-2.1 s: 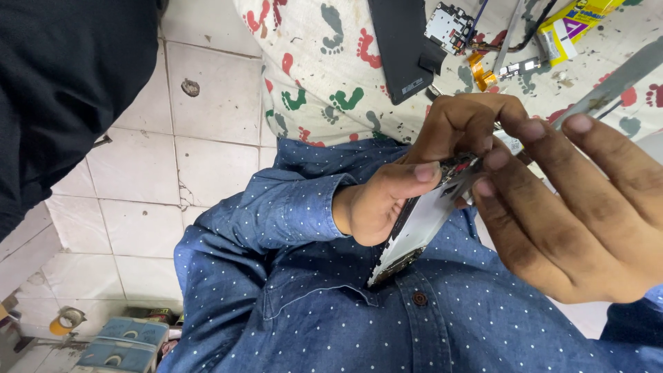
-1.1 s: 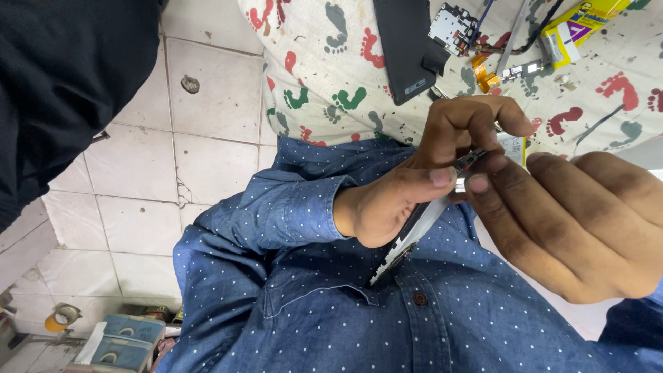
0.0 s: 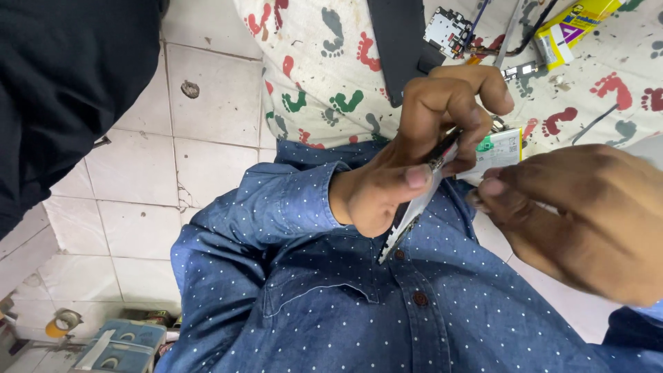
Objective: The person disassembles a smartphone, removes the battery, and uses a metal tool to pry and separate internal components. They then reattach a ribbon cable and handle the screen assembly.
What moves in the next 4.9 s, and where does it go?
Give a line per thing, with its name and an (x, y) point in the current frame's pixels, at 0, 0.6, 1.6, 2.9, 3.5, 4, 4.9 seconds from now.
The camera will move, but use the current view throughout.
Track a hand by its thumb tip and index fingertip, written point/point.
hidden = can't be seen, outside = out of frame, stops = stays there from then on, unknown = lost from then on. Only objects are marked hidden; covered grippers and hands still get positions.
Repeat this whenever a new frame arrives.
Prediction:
opened smartphone chassis: (418, 199) (410, 214) (425, 186) (411, 211) (428, 188) (417, 189) (409, 211)
metal tweezers: (477, 199) (444, 184) (455, 191) (436, 183) (453, 185) (465, 188) (472, 178)
left hand: (413, 179)/(474, 119) (414, 173)/(469, 139) (409, 218)/(444, 155) (445, 163)/(497, 122) (430, 230)/(458, 173) (404, 174)/(463, 100) (414, 173)/(467, 129)
right hand: (486, 208)/(493, 186) (474, 187)/(455, 175) (462, 205)/(456, 184) (457, 175)/(449, 173) (453, 202)/(462, 192) (481, 198)/(479, 168) (462, 188)/(452, 177)

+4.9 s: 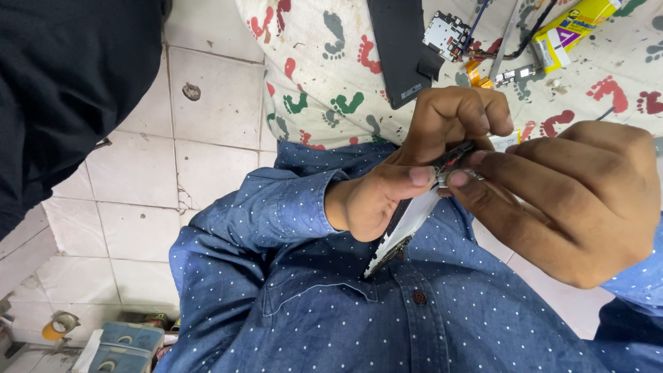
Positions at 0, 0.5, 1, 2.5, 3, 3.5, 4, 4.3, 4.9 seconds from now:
opened smartphone chassis: (414, 212) (414, 214) (429, 188) (435, 191) (449, 191) (433, 206) (430, 208) (430, 210) (428, 214)
metal tweezers: (477, 181) (471, 181) hidden (624, 157) (497, 244) (476, 186) (473, 185) (476, 184) (465, 183)
left hand: (420, 175)/(472, 133) (422, 176)/(474, 132) (426, 192)/(473, 130) (429, 189)/(488, 133) (445, 223)/(477, 164) (435, 181)/(505, 131) (430, 181)/(502, 129) (434, 181)/(503, 131) (439, 178)/(498, 133)
right hand: (466, 191)/(457, 180) (470, 190)/(460, 185) (469, 186)/(471, 181) (477, 186)/(476, 184) (463, 201)/(460, 197) (492, 193)/(482, 195) (486, 189)/(476, 191) (484, 187)/(473, 191) (477, 179)/(477, 185)

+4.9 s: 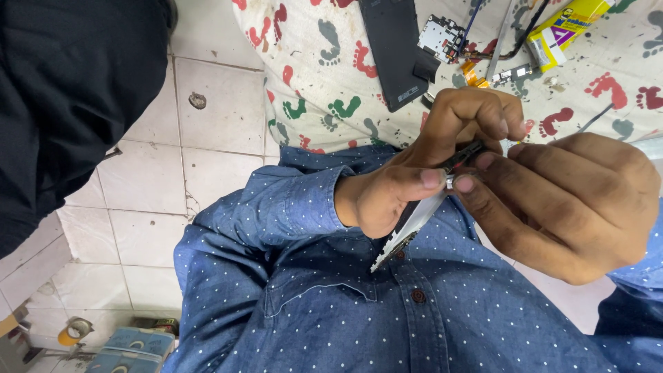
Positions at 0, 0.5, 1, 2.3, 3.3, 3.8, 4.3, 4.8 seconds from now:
opened smartphone chassis: (421, 211) (444, 181) (438, 189) (445, 196) (421, 213) (420, 213) (437, 180) (440, 191)
metal tweezers: (456, 181) (491, 191) (534, 203) hidden hidden hidden hidden (465, 224)
left hand: (430, 176)/(487, 132) (445, 211)/(490, 140) (441, 202)/(510, 127) (441, 237)/(484, 167) (465, 172)/(487, 156) (505, 154)/(503, 152) (429, 221)/(475, 135) (441, 216)/(478, 161)
right hand: (468, 177)/(467, 182) (460, 193)/(463, 182) (481, 201)/(491, 189) (460, 210)/(471, 209) (472, 204)/(469, 195) (468, 205)/(462, 198) (457, 186)/(458, 180) (459, 201)/(465, 199)

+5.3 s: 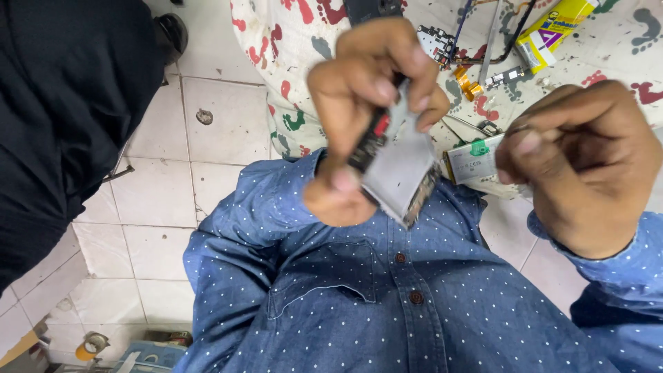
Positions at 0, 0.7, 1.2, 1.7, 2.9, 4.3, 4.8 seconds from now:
opened smartphone chassis: (397, 161) (418, 128) (403, 142) (350, 128) (352, 114) (353, 117) (373, 132)
metal tweezers: (523, 189) (552, 148) (519, 148) (459, 96) stops
left hand: (359, 183)/(396, 94) (285, 125)/(338, 60) (412, 162)/(414, 133) (372, 118)/(373, 107) (363, 82)/(365, 81) (365, 88)/(367, 84) (388, 114)/(380, 96)
right hand: (521, 139)/(529, 134) (491, 133)/(493, 129) (436, 143)/(449, 104) (493, 104)/(503, 90) (447, 118)/(445, 105) (437, 91)/(442, 89) (455, 94)/(463, 92)

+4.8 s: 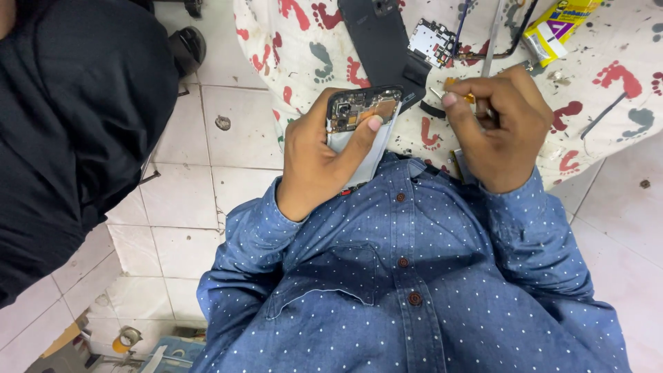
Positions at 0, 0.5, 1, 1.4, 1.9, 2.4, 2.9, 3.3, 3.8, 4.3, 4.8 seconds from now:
opened smartphone chassis: (360, 138) (394, 145) (404, 150) (410, 157) (406, 175) (399, 169) (401, 173) (399, 177) (401, 178) (403, 184) (389, 173)
left hand: (374, 119)/(366, 101) (404, 148)/(396, 124) (405, 158)/(401, 136) (410, 163)/(406, 141) (413, 158)/(408, 137) (412, 142)/(405, 131) (417, 146)/(394, 153) (415, 150)/(394, 149) (413, 156)/(405, 137) (407, 178)/(404, 158) (398, 142)/(395, 130)
right hand: (447, 94)/(455, 91) (414, 143)/(433, 134) (416, 145)/(434, 136) (429, 155)/(465, 137) (431, 151)/(448, 124) (431, 132)/(441, 125) (434, 144)/(443, 129) (428, 158)/(432, 135) (429, 162)/(437, 137) (433, 183)/(441, 154) (435, 159)/(443, 131)

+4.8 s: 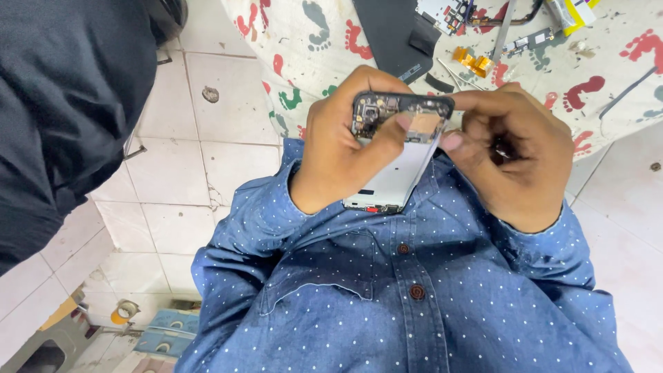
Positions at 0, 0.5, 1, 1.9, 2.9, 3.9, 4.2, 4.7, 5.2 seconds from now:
opened smartphone chassis: (394, 152) (348, 83) (320, 66) (332, 79) (325, 72) (415, 85) (413, 81) (425, 88) (426, 90)
silver and black motherboard cover plate: (443, 10) (443, 10) (443, 10) outside (600, 28) (625, 11) (625, 11) (625, 11) hidden
orange ribbon cable: (471, 61) (471, 61) (471, 61) (471, 61) (471, 61) (464, 114) (446, 103) (490, 75) (506, 65)
left hand: (405, 116)/(402, 102) (332, 28)/(332, 25) (285, 13)/(288, 26) (323, 30)/(323, 24) (313, 23)/(309, 6) (432, 140)/(441, 72) (412, 91)/(418, 86) (417, 102)/(434, 81) (432, 109)/(436, 91)
right hand: (447, 136)/(458, 103) (424, 186)/(424, 171) (376, 197)/(368, 179) (446, 36)/outside (583, 87)/(632, 32) (469, 124)/(504, 100) (495, 121)/(505, 97) (589, 60)/(574, 46) (630, 12)/(602, 14)

